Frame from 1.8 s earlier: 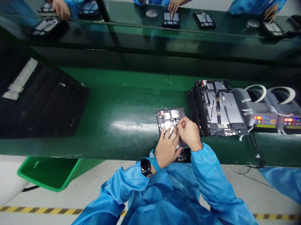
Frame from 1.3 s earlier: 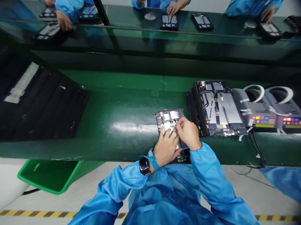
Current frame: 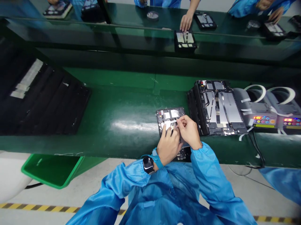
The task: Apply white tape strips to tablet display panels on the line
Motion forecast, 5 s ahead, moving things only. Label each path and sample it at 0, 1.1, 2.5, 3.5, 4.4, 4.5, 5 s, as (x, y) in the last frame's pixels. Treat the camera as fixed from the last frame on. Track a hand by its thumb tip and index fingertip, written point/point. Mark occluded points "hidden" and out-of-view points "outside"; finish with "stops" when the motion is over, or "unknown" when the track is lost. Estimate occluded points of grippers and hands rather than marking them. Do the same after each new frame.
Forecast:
left hand: (183, 143)/(179, 131) (183, 143)/(179, 129) (182, 143)/(180, 129) (176, 141)/(174, 127) (169, 138)/(167, 126) (164, 135)/(162, 125) (158, 123)/(157, 122)
right hand: (177, 120)/(178, 123) (178, 122)/(176, 125) (177, 122)/(178, 124) (178, 133)/(173, 123) (176, 136)/(171, 126) (173, 135)/(167, 126) (169, 131)/(162, 125)

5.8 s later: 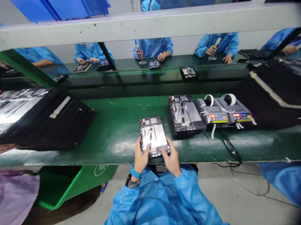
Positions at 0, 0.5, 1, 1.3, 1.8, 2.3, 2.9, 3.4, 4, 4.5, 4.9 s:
open tablet display panel: (154, 136) (140, 131) (151, 134) stops
white tape strip: (240, 126) (240, 126) (240, 126) (240, 126) (237, 124) (238, 126) (237, 125) (254, 132) (156, 130) (151, 128) (149, 126)
left hand: (146, 144)/(140, 137) (133, 137)/(128, 129) (141, 138)/(137, 132) (140, 130)/(137, 126) (141, 128)/(139, 126) (141, 131)/(140, 129) (231, 122)/(228, 116) (238, 120)/(236, 109) (159, 130)/(156, 135) (149, 129)/(151, 126) (149, 125)/(148, 129)
right hand: (163, 148)/(166, 137) (146, 145)/(149, 134) (218, 140)/(217, 145) (242, 122)/(238, 128) (236, 122)/(235, 128) (235, 122)/(234, 129) (238, 122)/(234, 128) (250, 132)/(244, 137) (158, 131)/(156, 137) (154, 128)/(154, 131) (155, 126)/(153, 131)

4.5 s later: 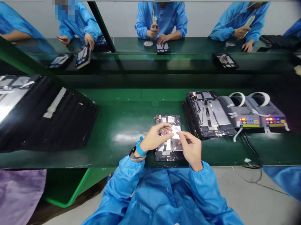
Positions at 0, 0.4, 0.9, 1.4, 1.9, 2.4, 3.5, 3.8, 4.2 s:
white tape strip: (176, 133) (175, 131) (172, 133) (180, 139) (180, 121) (179, 119) stops
white tape strip: hidden hidden (184, 123) (185, 125) (181, 118) hidden (185, 111) (181, 110) (184, 110)
left hand: (174, 134)/(173, 129) (173, 129)/(170, 132) (169, 133)/(168, 133) (174, 127)/(176, 123) (176, 125)/(178, 123) (176, 120)/(176, 123) (172, 119)/(173, 119) (173, 124)/(176, 124) (176, 123)/(176, 125)
right hand: (180, 133)/(176, 135) (180, 131)/(175, 135) (174, 135)/(180, 125) (181, 134)/(182, 131) (179, 132)/(187, 119) (180, 129)/(187, 116) (181, 121)/(183, 110) stops

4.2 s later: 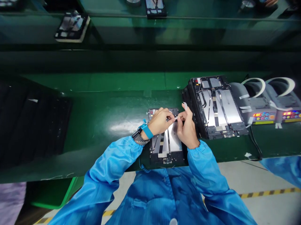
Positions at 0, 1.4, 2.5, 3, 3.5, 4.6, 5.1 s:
open tablet display panel: (166, 137) (159, 146) (156, 149) stops
white tape strip: (176, 118) (172, 144) (164, 131) (164, 130) (164, 130) (164, 130) (166, 128)
white tape strip: (185, 105) (195, 149) (167, 108) (166, 109) (165, 110) (169, 109) (171, 109)
left hand: (174, 119)/(173, 122) (148, 125)/(145, 115) (158, 136)/(165, 132) (159, 137)/(166, 132) (159, 137)/(166, 132) (160, 138)/(165, 133) (162, 137)/(166, 130)
right hand: (179, 118)/(182, 103) (175, 155)/(189, 142) (169, 127)/(164, 113) (169, 128)/(164, 114) (169, 128)/(163, 115) (167, 127)/(167, 114) (169, 125)/(169, 114)

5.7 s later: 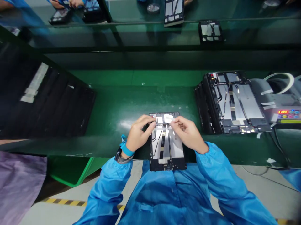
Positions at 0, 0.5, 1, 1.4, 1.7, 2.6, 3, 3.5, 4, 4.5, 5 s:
white tape strip: (170, 120) (160, 122) (148, 116) (147, 113) (147, 114) (149, 109) (151, 109) (152, 109) (149, 124) (147, 123) (155, 124)
left hand: (155, 124)/(158, 122) (149, 128)/(150, 128) (152, 127)/(152, 126) (150, 126)/(152, 127) (150, 126)/(151, 126) (151, 125)/(153, 124) (151, 126)/(155, 124) (149, 133)/(155, 125) (143, 132)/(155, 126) stops
right hand: (171, 124)/(172, 127) (161, 129)/(161, 127) (155, 123)/(148, 118) (155, 121)/(147, 116) (155, 121)/(149, 118) (157, 123)/(150, 116) (158, 123)/(152, 116) (157, 122)/(153, 117) (154, 132)/(150, 126) (155, 124)/(146, 125) (153, 126)/(153, 133)

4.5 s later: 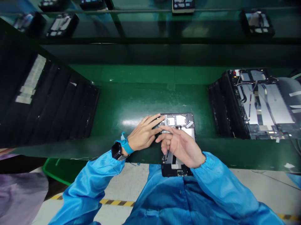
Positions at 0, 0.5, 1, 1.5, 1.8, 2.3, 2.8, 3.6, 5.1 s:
white tape strip: (161, 125) (169, 126) (163, 131) (170, 132) (162, 131) (165, 130) stops
right hand: (171, 127)/(160, 128) (168, 129)/(167, 136) (165, 133)/(169, 140) (168, 132)/(165, 126) (166, 131)/(166, 135) (177, 136)/(167, 127) (178, 131)/(166, 127) (180, 129)/(167, 128) (180, 128)/(166, 127)

